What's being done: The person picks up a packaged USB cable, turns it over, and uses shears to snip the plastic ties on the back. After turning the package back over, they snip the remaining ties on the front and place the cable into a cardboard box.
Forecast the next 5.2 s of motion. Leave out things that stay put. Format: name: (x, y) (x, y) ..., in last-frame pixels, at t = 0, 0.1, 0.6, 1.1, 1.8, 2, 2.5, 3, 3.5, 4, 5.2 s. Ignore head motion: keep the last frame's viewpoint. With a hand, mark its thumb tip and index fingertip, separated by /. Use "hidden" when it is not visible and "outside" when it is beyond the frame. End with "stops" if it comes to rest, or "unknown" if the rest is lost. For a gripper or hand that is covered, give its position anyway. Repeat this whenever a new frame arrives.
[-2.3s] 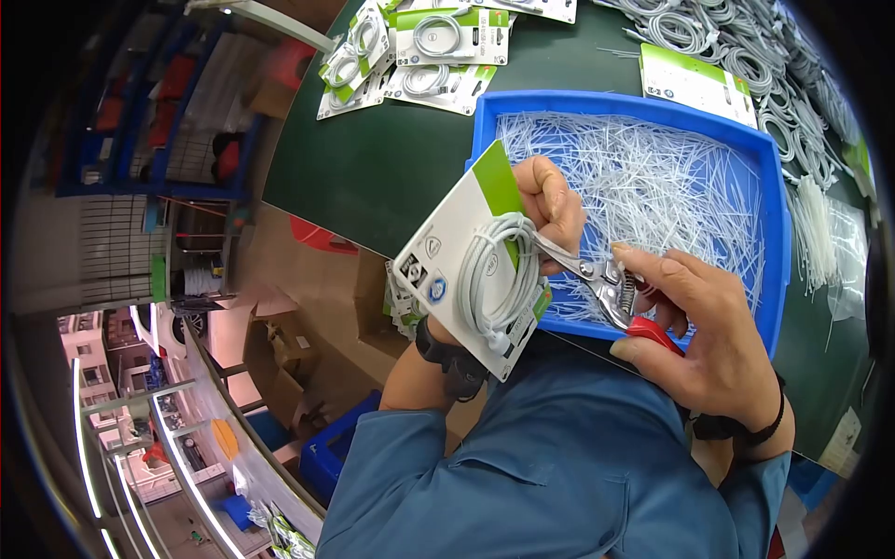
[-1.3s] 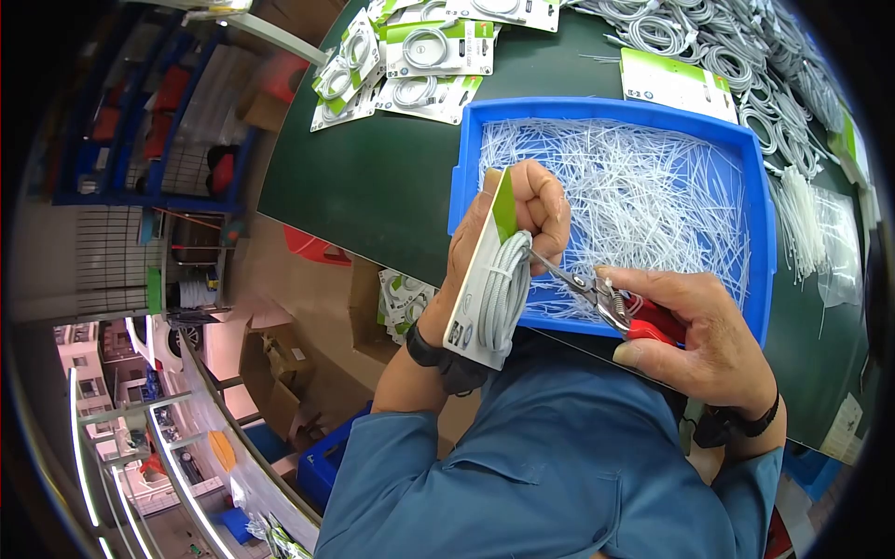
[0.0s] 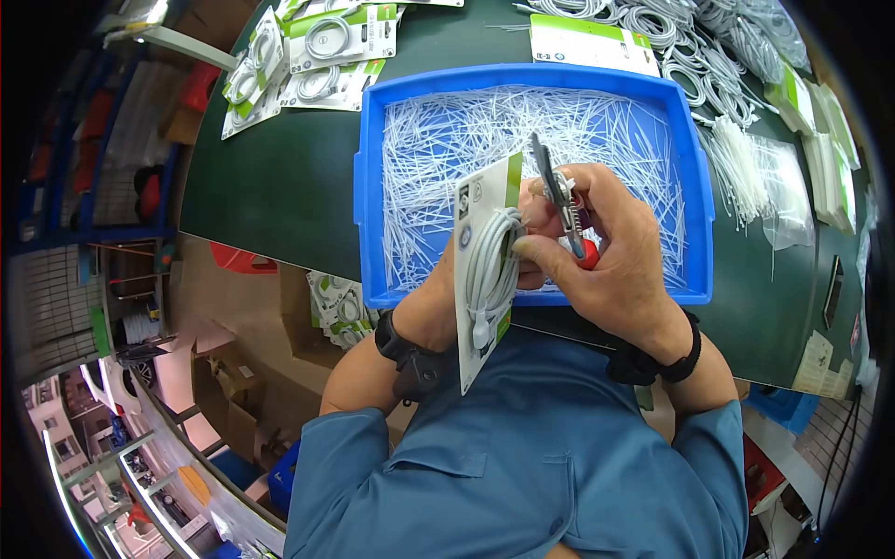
red-handled metal shears: (565, 207) (571, 193) (636, 138) (615, 185) (724, 155) (732, 170) (696, 156) (698, 160) (691, 165) (694, 158) (685, 126)
packaged USB cable on green-white card: (487, 268) (490, 267) (395, 236) (265, 321) hidden hidden hidden hidden hidden hidden hidden
stack of green-white backing cards: (593, 46) (593, 46) (593, 46) (593, 46) (593, 46) (593, 46) (596, 45) (597, 44) outside (700, 49) (725, 98)
blue plastic tray of tie clippings: (531, 189) (531, 189) (531, 189) (531, 189) (531, 189) (531, 189) (533, 176) (542, 174) (532, 176) (535, 177) (524, 139)
left hand: (517, 194)/(534, 223) (523, 196)/(530, 224) (433, 151)/(502, 144) (218, 280)/(248, 268) outside/(409, 5) (549, 17)/(495, 19) (571, 35)/(544, 32) (561, 21)/(543, 25) outside (666, 8)/(666, 18) (652, 343)/(682, 231)
right hand: (518, 242)/(545, 192) (515, 232)/(543, 184) (561, 203)/(573, 159) (603, 217)/(614, 161) (697, 169)/(705, 137) (709, 178)/(718, 150) (693, 187)/(721, 143) (695, 190)/(724, 145) (690, 194)/(713, 145) (693, 189)/(713, 157) (684, 152)/(694, 127)

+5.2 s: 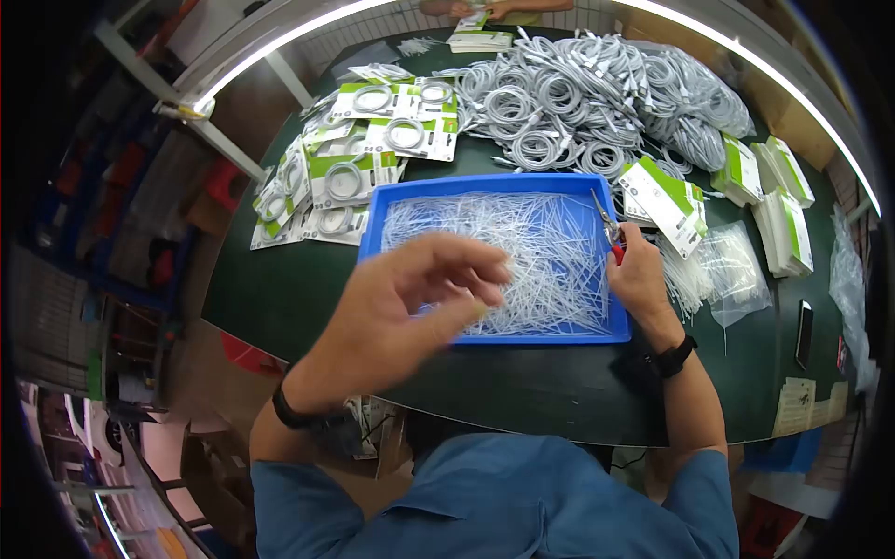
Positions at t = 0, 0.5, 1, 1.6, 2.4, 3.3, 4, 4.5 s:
red-handled metal shears: (611, 232) (626, 226) (553, 226) (512, 225) (517, 225) (502, 263) (510, 295) (507, 306)
packaged USB cable on green-white card: (352, 179) (352, 179) (352, 179) (368, 174) (377, 159) (458, 264) (456, 270) (451, 267)
left hand: (481, 316)/(495, 265) outside (325, 203)/(343, 166) (343, 172)/(365, 148) (339, 155)/(358, 149) (420, 234)/(433, 215) (425, 237)/(439, 226) (417, 236)/(430, 223)
right hand: (612, 254)/(619, 231) (621, 234)/(627, 207) (531, 258)/(526, 214) (506, 242)/(510, 231) (514, 254)/(521, 211) (514, 299)/(512, 237) (521, 333)/(522, 273) (521, 343)/(518, 281)

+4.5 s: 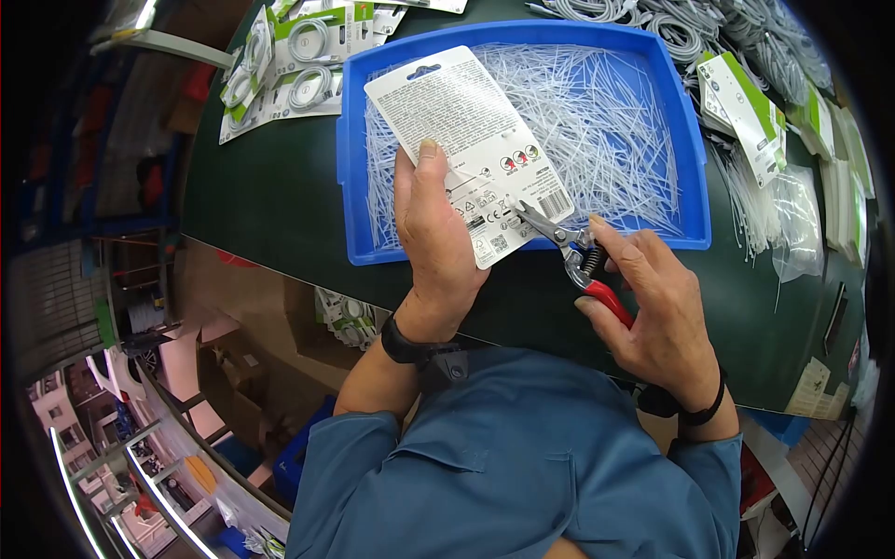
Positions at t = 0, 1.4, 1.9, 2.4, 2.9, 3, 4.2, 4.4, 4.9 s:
red-handled metal shears: (576, 252) (554, 211) (568, 226) (601, 195) (505, 289) (505, 287) (536, 241) (535, 238) (545, 231)
packaged USB cable on green-white card: (468, 157) (498, 154) (514, 155) (350, 188) (307, 230) (314, 229) (433, 243) (435, 245) (408, 241)
left hand: (427, 142)/(444, 113) (463, 141)/(491, 122) (493, 140)/(510, 121) (310, 121)/(360, 153) (318, 112)/(354, 202) (318, 109)/(360, 196) (443, 145)/(469, 198) (447, 149)/(471, 203) (404, 140)/(433, 196)
right hand: (591, 304)/(598, 217) (569, 268)/(576, 184) (580, 277)/(592, 203) (613, 265)/(617, 155) (548, 340)/(520, 254) (551, 338)/(519, 253) (525, 278)/(536, 216) (530, 277)/(537, 224) (528, 273)/(543, 224)

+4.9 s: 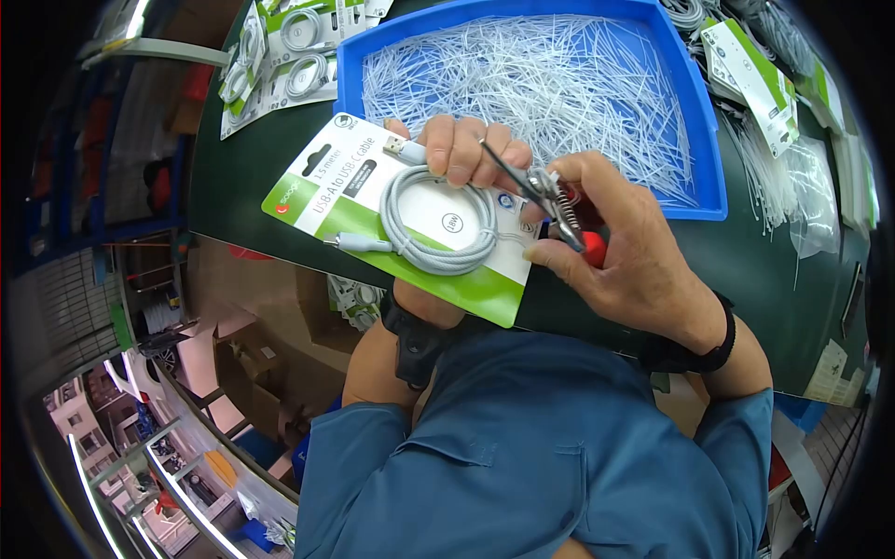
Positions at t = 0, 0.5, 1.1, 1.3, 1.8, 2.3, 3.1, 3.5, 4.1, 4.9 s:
red-handled metal shears: (550, 200) (552, 215) (658, 104) (646, 97) (632, 112) (630, 113) (581, 164) (605, 184) (585, 200) (600, 213)
packaged USB cable on green-white card: (406, 218) (417, 222) (228, 298) hidden hidden hidden hidden hidden hidden hidden
packaged USB cable on green-white card: (306, 78) (306, 78) (306, 78) (306, 78) (308, 75) (252, 103) (456, 122) (497, 137) (527, 134) (468, 112)
left hand: (396, 115)/(428, 168) (413, 121)/(447, 186) (182, 317)/(204, 295) (182, 303)/(200, 287) (292, 93)/(308, 52) (242, 115)/(232, 113) (419, 114)/(430, 79) (478, 124)/(491, 92) (488, 109)/(526, 90) (407, 89)/(474, 62)
right hand: (534, 247)/(547, 193) (538, 249)/(549, 212) (645, 135)/(656, 78) (625, 132)/(642, 69) (619, 154)/(625, 66) (625, 158)/(625, 73) (598, 221)/(603, 121) (612, 237)/(628, 146) (599, 256)/(601, 164) (614, 262)/(614, 173)

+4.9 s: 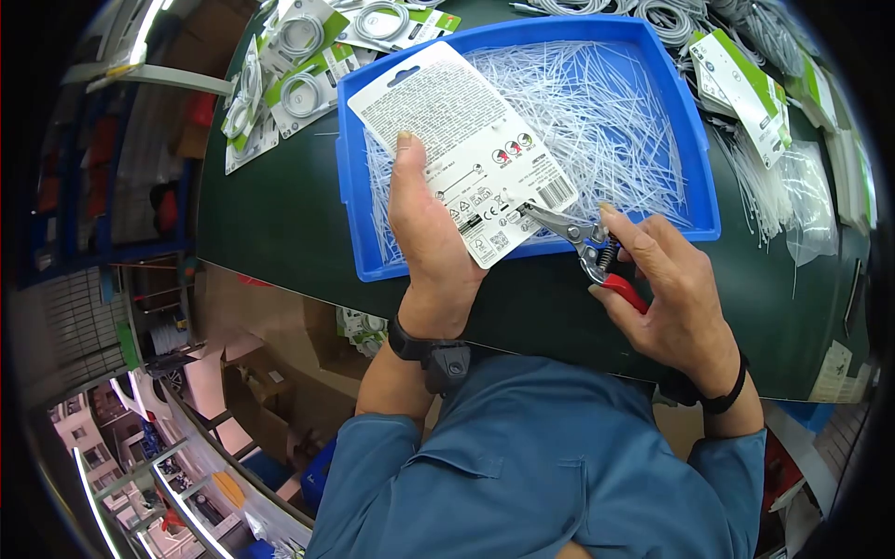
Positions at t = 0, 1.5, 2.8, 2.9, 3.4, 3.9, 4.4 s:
red-handled metal shears: (592, 246) (611, 220) (514, 278) (520, 276) (533, 225) (617, 203) (628, 164)
packaged USB cable on green-white card: (463, 154) (328, 154) (292, 255) (283, 261) (402, 249) (195, 301) hidden
left hand: (404, 135)/(467, 103) (332, 138)/(357, 123) (327, 148)/(368, 206) (312, 147)/(355, 204) (422, 160)/(439, 195) (237, 220)/(276, 251) (194, 271)/(208, 266)
right hand: (607, 291)/(604, 207) (620, 278)/(616, 164) (565, 310)/(518, 243) (570, 306)/(522, 238) (516, 272)/(522, 205) (585, 227)/(598, 187) (612, 207)/(615, 136)

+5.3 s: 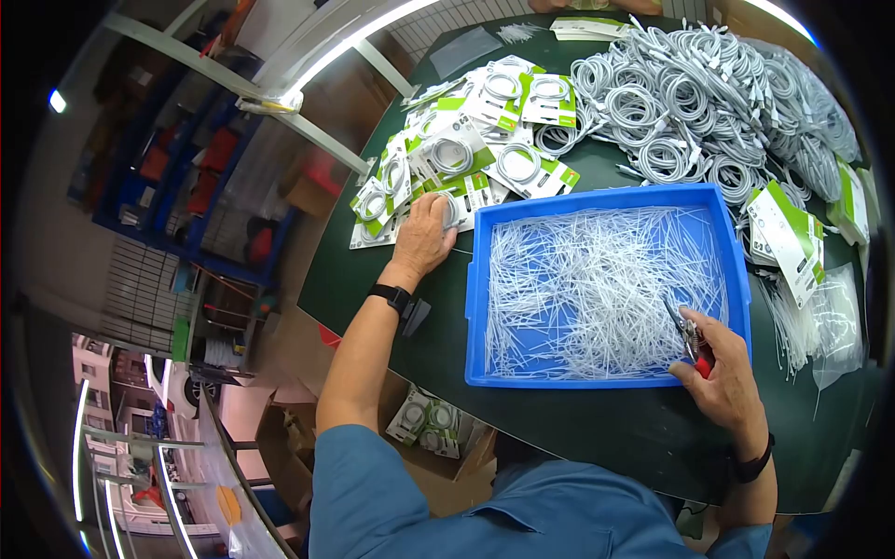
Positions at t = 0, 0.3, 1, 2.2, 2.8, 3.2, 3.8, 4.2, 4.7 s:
red-handled metal shears: (691, 337) (688, 340) (690, 340) (650, 362) (657, 371) (656, 366) (655, 378) (638, 390) (642, 388)
packaged USB cable on green-white card: (452, 205) (443, 210) (415, 335) (509, 348) (588, 354) (593, 356) (600, 354) (605, 349) (613, 347)
left hand: (454, 230)/(445, 200) (441, 235)/(438, 219) (423, 291)/(397, 280) (475, 317)/(499, 306) (563, 331)/(574, 299) (568, 331)/(578, 299) (576, 320)/(594, 298) (583, 315)/(599, 295) (588, 319)/(599, 292)
right hand: (672, 372)/(686, 312) (671, 375)/(683, 314) (669, 369)/(684, 314) (646, 405)/(656, 333) (663, 409)/(671, 350) (666, 405)/(672, 345) (652, 412)/(666, 355) (639, 426)/(650, 365) (643, 421)/(653, 363)

